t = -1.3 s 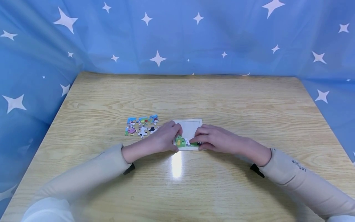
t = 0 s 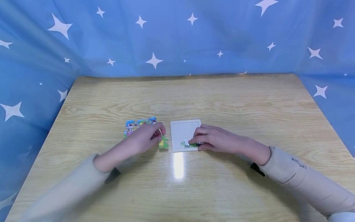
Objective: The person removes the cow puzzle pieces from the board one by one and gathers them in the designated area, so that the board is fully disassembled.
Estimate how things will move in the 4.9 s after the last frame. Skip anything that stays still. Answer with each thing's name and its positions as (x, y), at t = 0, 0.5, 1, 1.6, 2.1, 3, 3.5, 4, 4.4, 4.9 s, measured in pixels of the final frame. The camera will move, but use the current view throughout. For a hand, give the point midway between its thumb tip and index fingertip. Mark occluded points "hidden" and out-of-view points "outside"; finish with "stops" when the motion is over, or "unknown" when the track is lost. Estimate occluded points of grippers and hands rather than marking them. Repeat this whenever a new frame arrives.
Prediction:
green and yellow corner puzzle piece: (164, 144) (150, 146) (139, 147) (130, 147) (126, 146) stops
left hand: (166, 137) (153, 140) (142, 141) (133, 142) (131, 141) (131, 140) (149, 142) (162, 145) (171, 143) (179, 141)

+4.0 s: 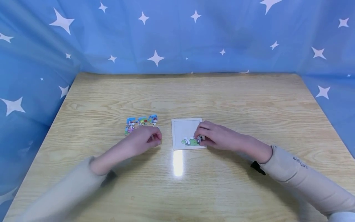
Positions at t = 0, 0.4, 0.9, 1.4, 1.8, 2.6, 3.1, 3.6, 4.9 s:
green edge puzzle piece with cow legs: (189, 142) (189, 142) (189, 142) (189, 142) (189, 142) (189, 142) (189, 143) (183, 144) (157, 142)
left hand: (164, 143) (172, 141) (180, 140) (188, 142) (189, 144) (189, 145) (190, 141) (184, 139) (159, 138)

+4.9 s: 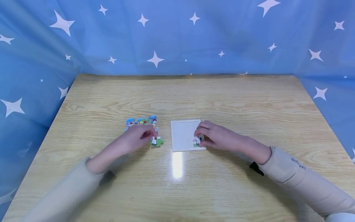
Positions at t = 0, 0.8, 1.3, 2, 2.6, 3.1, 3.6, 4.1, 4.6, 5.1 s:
green edge puzzle piece with cow legs: (156, 142) (146, 143) (141, 144) (140, 145) (140, 145) (141, 145) hidden hidden hidden hidden
left hand: (158, 138) (148, 140) (143, 138) (141, 141) (141, 140) (149, 139) (160, 140) (175, 143) (186, 143) (191, 144)
right hand: (202, 142) (202, 142) (202, 142) (202, 142) (202, 142) (202, 139) (204, 137) (203, 134) stops

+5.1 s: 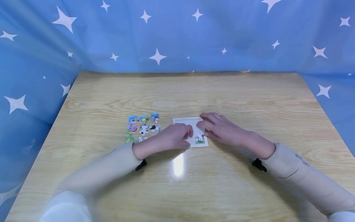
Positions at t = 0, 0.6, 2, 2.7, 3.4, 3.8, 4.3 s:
green corner puzzle piece with white cow body: (200, 139) (200, 139) (199, 140) (188, 141) (176, 142) (167, 140) (160, 140)
left hand: (193, 141) (197, 142) (201, 138) (192, 136) (178, 137) (169, 135) (163, 135)

